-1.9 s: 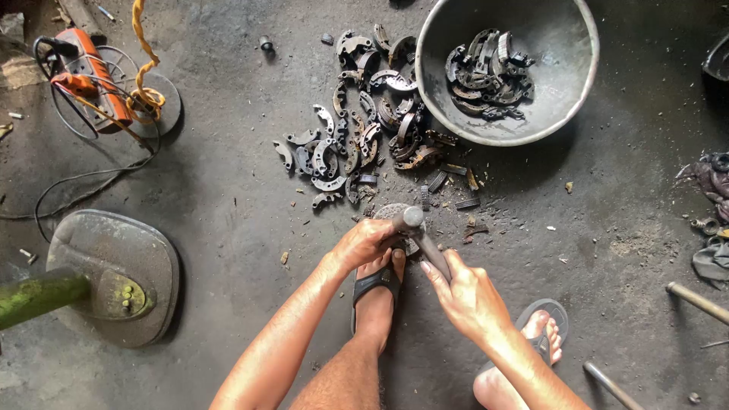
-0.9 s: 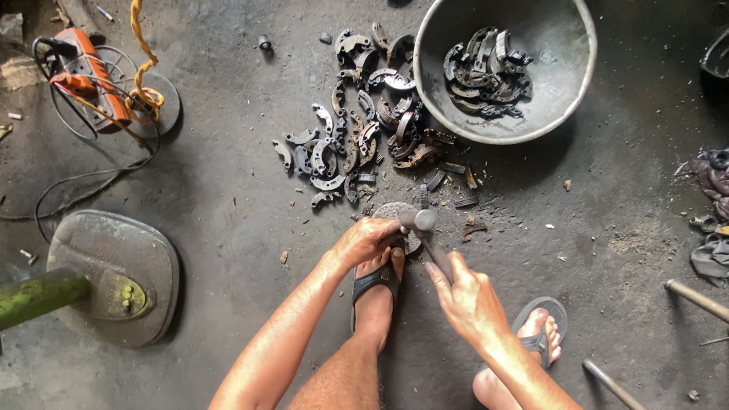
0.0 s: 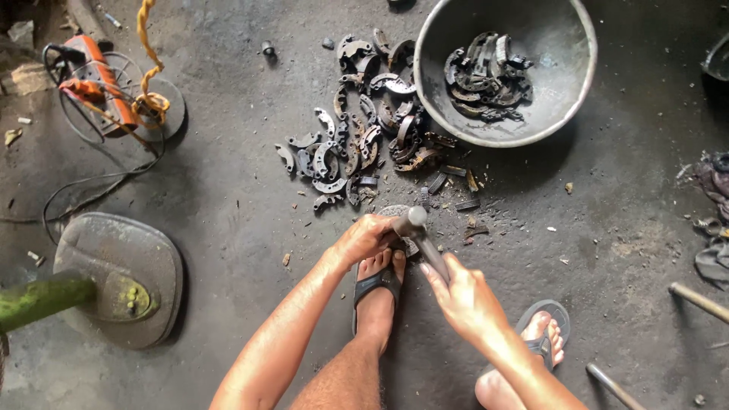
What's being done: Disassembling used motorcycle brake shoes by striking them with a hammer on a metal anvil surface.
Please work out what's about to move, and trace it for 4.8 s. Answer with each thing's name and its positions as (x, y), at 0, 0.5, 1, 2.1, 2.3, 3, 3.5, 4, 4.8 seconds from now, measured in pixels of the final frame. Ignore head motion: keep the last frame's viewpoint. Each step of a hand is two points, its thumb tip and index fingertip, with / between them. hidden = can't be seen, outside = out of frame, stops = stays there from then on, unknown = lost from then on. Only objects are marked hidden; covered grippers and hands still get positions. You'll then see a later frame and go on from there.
metal hammer: (425, 243) (434, 223) (439, 215) (428, 232) (429, 232) (432, 234) (428, 232) (443, 205) (448, 237)
left hand: (395, 236)/(406, 228) (398, 227)/(409, 215) (395, 231)/(407, 214) (395, 236)/(400, 229) (396, 237)/(402, 228) (393, 237)/(402, 227) (392, 230)/(407, 217) (395, 229)/(403, 211) (391, 234)/(398, 222)
right hand: (427, 267)/(439, 268) (429, 244)/(440, 246) (435, 238)/(449, 240) (425, 254)/(436, 259) (426, 254)/(436, 259) (427, 253)/(439, 261) (427, 253)/(438, 261) (432, 225)/(441, 224) (442, 258)/(454, 275)

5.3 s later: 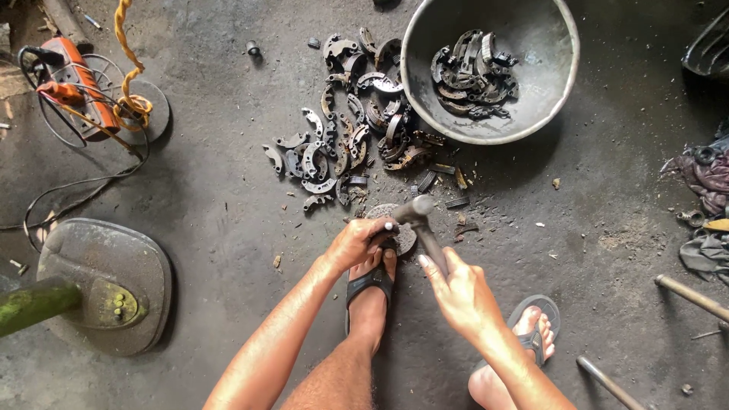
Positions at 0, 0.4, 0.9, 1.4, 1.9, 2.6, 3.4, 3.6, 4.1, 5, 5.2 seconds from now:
metal hammer: (427, 237) (422, 229) (439, 237) (439, 237) (439, 237) (433, 237) (446, 237) (446, 238) (450, 238) (468, 243) (462, 248)
used curved brake shoe: (380, 237) (386, 231) (386, 228) (390, 231) (391, 234) (391, 234) (401, 230) (403, 230) stops
left hand: (379, 240)/(394, 224) (384, 234)/(398, 223) (392, 228)/(399, 220) (390, 234)/(400, 225) (390, 237)/(402, 225) (396, 236)/(407, 226) (402, 234)/(407, 225) (403, 233)/(406, 226) (405, 237)/(409, 227) (407, 238)/(410, 231) (407, 243)/(415, 231)
right hand: (424, 258)/(436, 267) (420, 250)/(433, 250) (436, 262)/(444, 268) (436, 260)/(446, 269) (435, 259)/(445, 266) (434, 260)/(448, 270) (442, 259)/(452, 270) (442, 261)/(452, 272) (445, 261)/(454, 269) (459, 264)/(459, 281) (455, 269)/(454, 283)

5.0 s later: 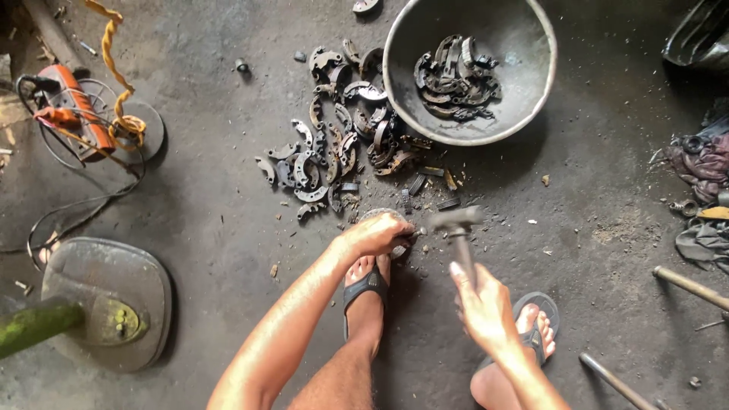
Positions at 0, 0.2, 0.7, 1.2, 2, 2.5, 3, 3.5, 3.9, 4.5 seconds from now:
metal hammer: (461, 245) (456, 250) (448, 257) (436, 263) (469, 254) (447, 260) (445, 255) (445, 235) (452, 226) (444, 234)
used curved brake shoe: (401, 238) (401, 238) (399, 238) (394, 242) (392, 226) (392, 232) (393, 233) (389, 234) (388, 231) (380, 223)
left hand: (403, 242)/(406, 235) (403, 247)/(410, 235) (401, 245)/(401, 238) (396, 247)/(403, 238) (401, 228)/(403, 217) (395, 237)/(401, 227) (398, 237)/(399, 230) (399, 237)/(399, 231) (395, 235)/(402, 223) (387, 226)/(391, 217)
right hand: (452, 266)/(454, 283) (449, 271)/(449, 286) (440, 277)/(445, 291) (431, 285)/(440, 297) (457, 274)/(459, 288) (439, 281)/(446, 295) (438, 276)/(446, 287) (439, 257)/(447, 264) (439, 252)/(443, 265) (435, 259)/(440, 268)

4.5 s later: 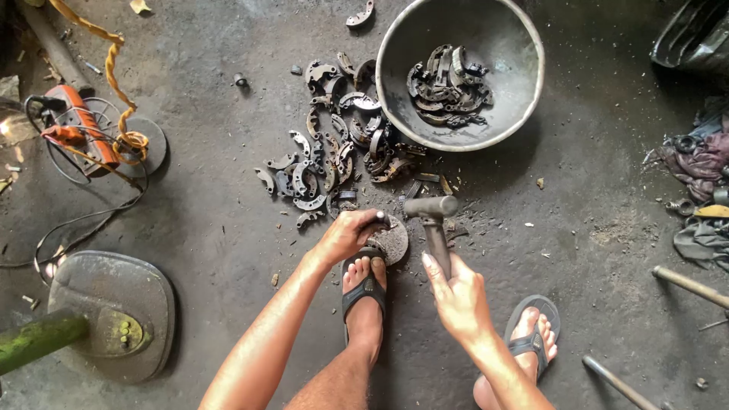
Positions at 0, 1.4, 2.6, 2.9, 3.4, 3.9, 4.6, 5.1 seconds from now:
metal hammer: (435, 235) (415, 217) (464, 242) (469, 239) (466, 227) (458, 211) stops
used curved brake shoe: (374, 227) (372, 226) (394, 240) (393, 243) (352, 236) (372, 242) (374, 236) (366, 236)
left hand: (381, 229)/(385, 221) (376, 229)/(381, 215) (397, 241)/(401, 233) (395, 246)/(397, 238) (355, 238)/(356, 224) (377, 250)/(372, 234) (362, 247)/(372, 231) (362, 242)/(371, 230)
right hand: (427, 259)/(432, 269) (413, 238)/(429, 248) (446, 259)/(445, 271) (454, 258)/(453, 272) (463, 243)/(477, 253) (460, 230)/(474, 234) stops

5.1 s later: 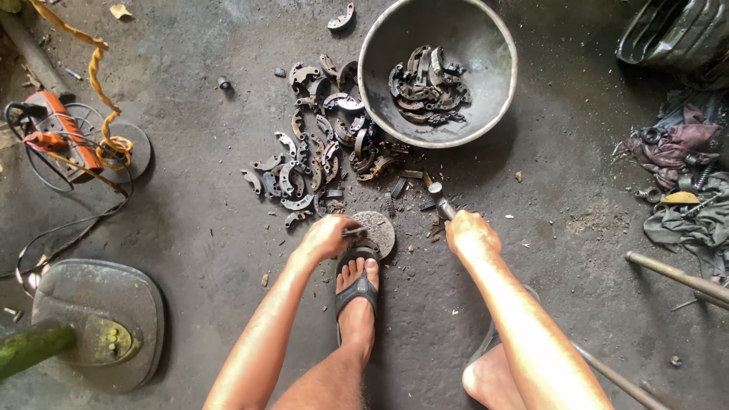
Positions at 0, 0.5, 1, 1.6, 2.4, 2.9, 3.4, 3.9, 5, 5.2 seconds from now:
metal hammer: (444, 206) (451, 222) (435, 255) (420, 262) (415, 244) (411, 246) (410, 227) (437, 213) (417, 226) (401, 241)
used curved brake shoe: (354, 232) (357, 235) (370, 243) (374, 241) (362, 232) (368, 234) (367, 229) (368, 229) (364, 231) (348, 231)
left hand: (350, 238)/(359, 226) (368, 239)/(370, 227) (374, 247)/(379, 238) (378, 244)/(386, 233) (368, 234)/(373, 220) (373, 238)/(378, 228) (376, 233)/(379, 223) (373, 233)/(379, 223) (370, 236)/(376, 225) (356, 234)/(361, 220)
right hand: (447, 225)/(460, 227) (449, 236)/(463, 245) (425, 269)/(433, 291) (413, 275)/(423, 275) (407, 262)/(416, 267) (404, 266)/(415, 271) (407, 243)/(420, 252) (425, 231)/(433, 252) (408, 244)/(416, 260) (399, 259)/(415, 272)

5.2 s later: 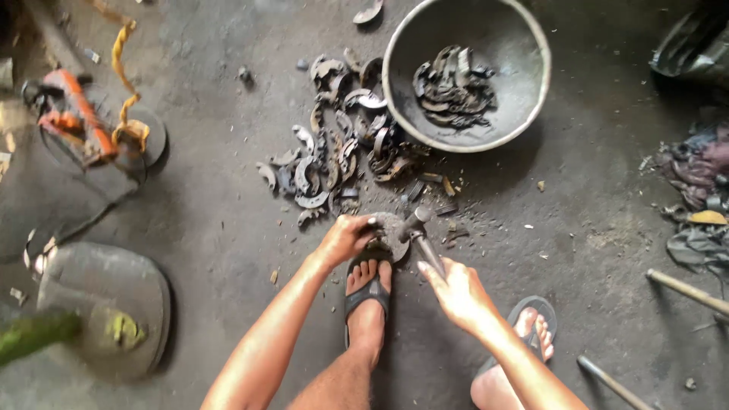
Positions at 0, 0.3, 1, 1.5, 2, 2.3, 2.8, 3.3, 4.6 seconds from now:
metal hammer: (425, 245) (439, 233) (428, 238) (420, 225) (428, 217) (412, 227) (432, 235) (433, 237) (439, 167)
used curved brake shoe: (369, 230) (379, 231) (383, 234) (385, 229) (385, 224) (376, 228) (378, 225) (379, 227) (382, 219)
left hand: (377, 234)/(382, 220) (387, 233)/(388, 225) (389, 236)/(393, 226) (388, 233)/(399, 218) (389, 225)/(394, 213) (382, 230)/(385, 222) (383, 226)/(388, 215) (382, 228)/(390, 216) (387, 220)/(390, 206)
right hand: (423, 264)/(436, 277) (434, 253)/(443, 266) (424, 257)/(434, 267) (420, 244)/(433, 259) (423, 242)/(438, 244) (412, 245)/(430, 260) (427, 253)/(437, 266) (430, 255)/(441, 270) (434, 187)/(445, 206)

